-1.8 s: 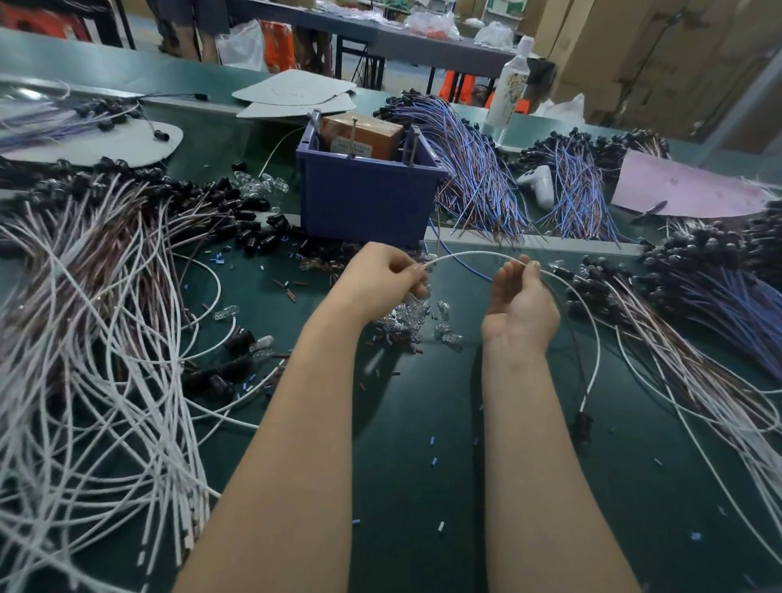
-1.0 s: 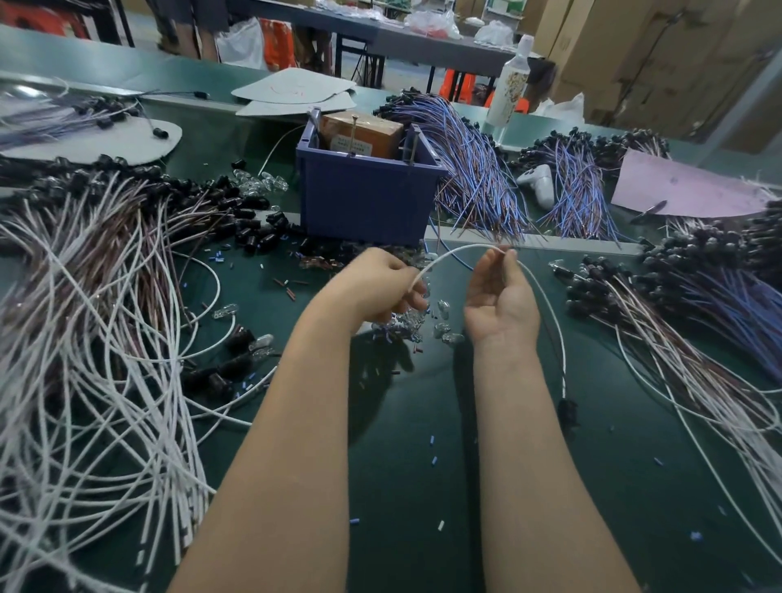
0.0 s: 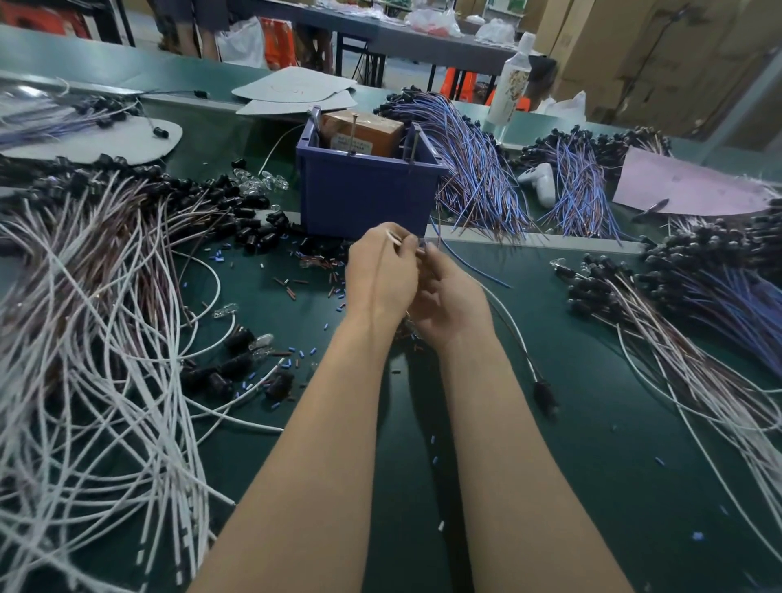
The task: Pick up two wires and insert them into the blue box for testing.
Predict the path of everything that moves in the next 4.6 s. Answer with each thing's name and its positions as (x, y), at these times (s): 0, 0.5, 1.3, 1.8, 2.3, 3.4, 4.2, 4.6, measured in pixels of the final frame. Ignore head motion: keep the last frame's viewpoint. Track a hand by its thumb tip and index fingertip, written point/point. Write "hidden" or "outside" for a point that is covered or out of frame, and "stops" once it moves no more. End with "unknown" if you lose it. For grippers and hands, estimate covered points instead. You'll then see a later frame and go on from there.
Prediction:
white and brown wire pair with black bulb socket: (483, 287) (415, 249) (425, 337) (428, 328) (450, 327) (445, 329) (399, 298) (391, 298)
left hand: (408, 232)/(415, 244) (384, 222)/(395, 242) (347, 206)/(364, 213) (337, 207)/(352, 197) (344, 210)/(341, 190) (382, 207)/(392, 212) (352, 187)/(359, 182) (335, 175)/(345, 184)
right hand: (419, 246)/(405, 250) (413, 253)/(407, 252) (423, 232)/(408, 229) (480, 251)/(479, 243) (499, 215)/(496, 208) (517, 186)/(510, 158) (460, 219)/(450, 214) (460, 202)/(438, 206)

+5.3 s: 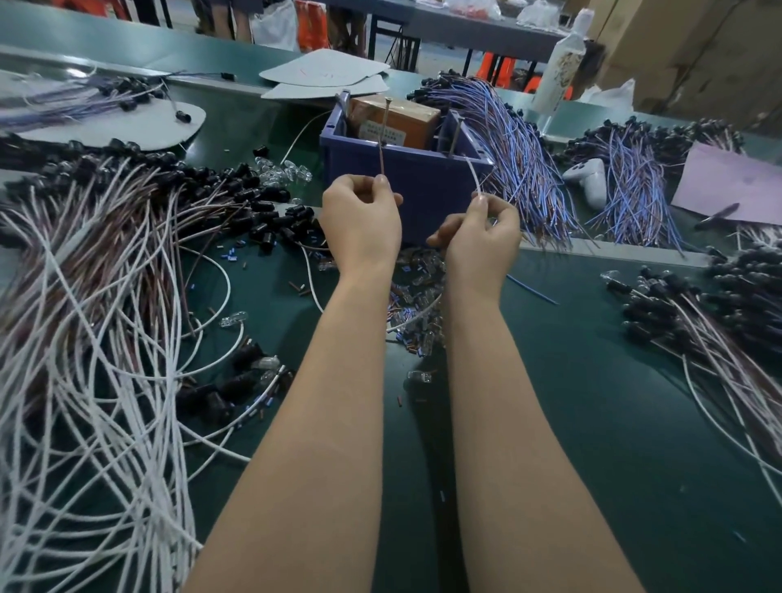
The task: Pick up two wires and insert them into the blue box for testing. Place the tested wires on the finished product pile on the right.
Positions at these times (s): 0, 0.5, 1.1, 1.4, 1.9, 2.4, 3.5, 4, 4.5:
white and brown wire pair with black bulb socket: (418, 315) (418, 314) (419, 315) (419, 315) (420, 317) (420, 318) (392, 248) outside outside
left hand: (378, 172)/(385, 184) (379, 167)/(386, 176) (384, 169)/(391, 178) (385, 170)/(389, 179) (382, 167)/(389, 174) (385, 168)/(392, 176) (359, 174)/(391, 185) outside (756, 374)/(777, 382)
right hand: (485, 200)/(473, 198) (482, 186)/(472, 186) (478, 187)/(469, 184) (474, 189)/(466, 187) (477, 192)/(467, 189) (480, 196)/(470, 198) (396, 220)/(391, 233) outside outside

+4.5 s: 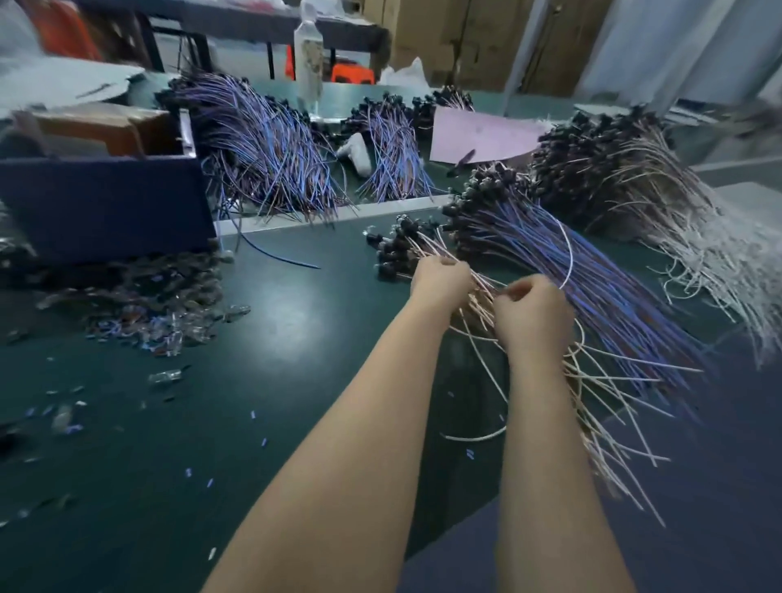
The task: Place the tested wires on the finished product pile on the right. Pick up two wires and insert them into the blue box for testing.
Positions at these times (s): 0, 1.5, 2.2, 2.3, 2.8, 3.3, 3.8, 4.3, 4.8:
white and brown wire pair with black bulb socket: hidden outside (56, 288) (95, 296) (213, 252) (228, 242) (236, 214) (301, 224) (260, 239)
left hand: (460, 275)/(469, 276) outside (203, 164)/(220, 184) (213, 185)/(221, 202) (152, 189)/(168, 232) (213, 247)/(212, 258) (223, 250)/(230, 262) (218, 256)/(224, 270) (205, 243)/(205, 260)
right hand: (508, 294)/(507, 289) outside (157, 222)/(101, 210) (229, 188)/(197, 189) (273, 228)/(245, 251) (249, 242)/(220, 262) (240, 222)/(201, 234) (302, 217)/(268, 229) (220, 231)/(193, 256)

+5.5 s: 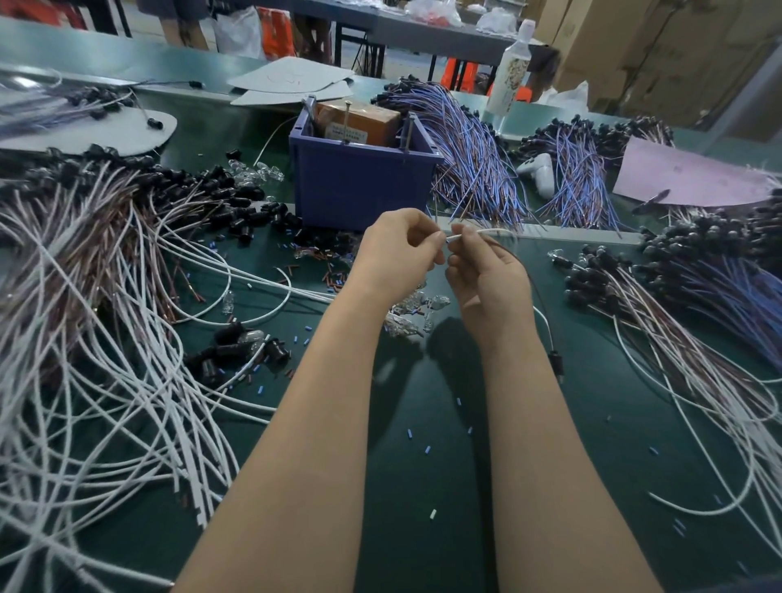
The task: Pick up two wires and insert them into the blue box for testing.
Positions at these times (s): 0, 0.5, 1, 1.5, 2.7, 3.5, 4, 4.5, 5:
white and brown wire pair with black bulb socket: (507, 235) (527, 243) (521, 226) (521, 217) (517, 216) (520, 229) (494, 222) (421, 208) (401, 229)
left hand: (440, 232)/(442, 239) (442, 244)/(442, 254) (437, 243)/(439, 252) (438, 248)/(441, 258) (428, 228)/(431, 244) (394, 242)/(392, 237) (439, 227)/(446, 232) (364, 167)/(372, 173) (353, 173)/(365, 171)
right hand: (460, 229)/(453, 231) (492, 244)/(496, 237) (462, 235)/(445, 247) (465, 236)/(455, 245) (463, 234)/(456, 241) (467, 234)/(460, 236) (440, 226)/(437, 216) (425, 183)/(419, 180) (363, 216)/(361, 231)

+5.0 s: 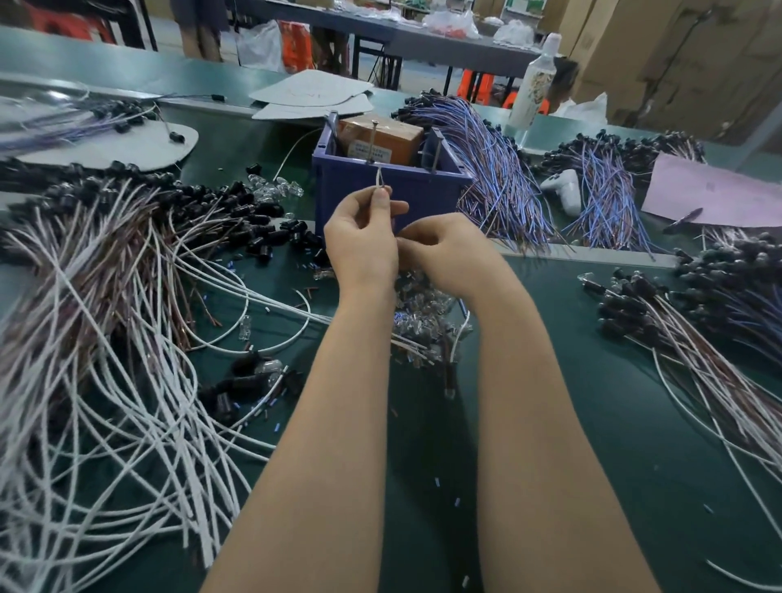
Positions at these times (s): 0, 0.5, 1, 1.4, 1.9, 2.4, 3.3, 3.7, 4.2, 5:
white and brown wire pair with black bulb socket: (428, 254) (420, 249) (419, 246) (418, 244) (418, 243) (417, 244) (418, 249) (428, 252) (434, 275) (439, 274)
left hand: (378, 195)/(392, 194) (392, 217)/(397, 218) (349, 203)/(358, 207) (356, 202)/(367, 206) (353, 201)/(364, 205) (356, 204)/(367, 208) (363, 205)/(374, 214) (385, 205)/(393, 207) (423, 228)/(432, 239) (423, 232)/(433, 245)
right hand: (388, 240)/(386, 256) (408, 218)/(398, 225) (432, 214)/(436, 198) (431, 217)/(432, 201) (430, 215)/(432, 194) (428, 216)/(427, 194) (429, 212)/(429, 191) (452, 211)/(440, 185) (468, 193)/(460, 185) (457, 197)/(455, 197)

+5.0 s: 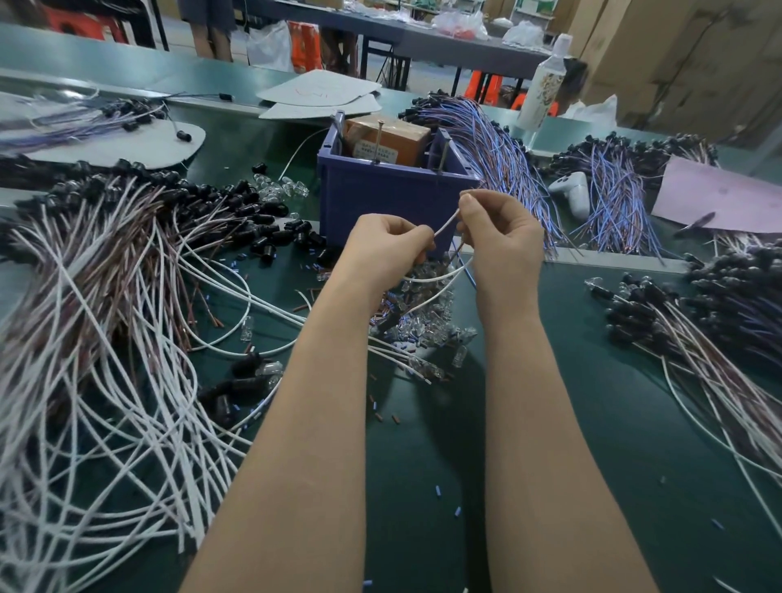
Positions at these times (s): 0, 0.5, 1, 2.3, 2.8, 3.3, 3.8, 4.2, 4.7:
white and brown wire pair with black bulb socket: (442, 278) (444, 282) (446, 287) (420, 254) (423, 258) (421, 255) (421, 254) (422, 254) (439, 258)
left hand: (427, 234)/(437, 247) (430, 238)/(435, 255) (428, 238)/(430, 246) (344, 200)/(358, 213) (344, 189)/(356, 204) (341, 192)/(352, 205) (341, 190)/(353, 204) (339, 191)/(353, 206) (432, 186)/(452, 204)
right hand: (463, 199)/(460, 199) (478, 202)/(469, 212) (477, 216)/(458, 233) (443, 203)/(446, 181) (445, 206)/(446, 187) (438, 204)/(437, 186) (438, 203)/(437, 184) (437, 204)/(436, 185) (439, 200)/(430, 202)

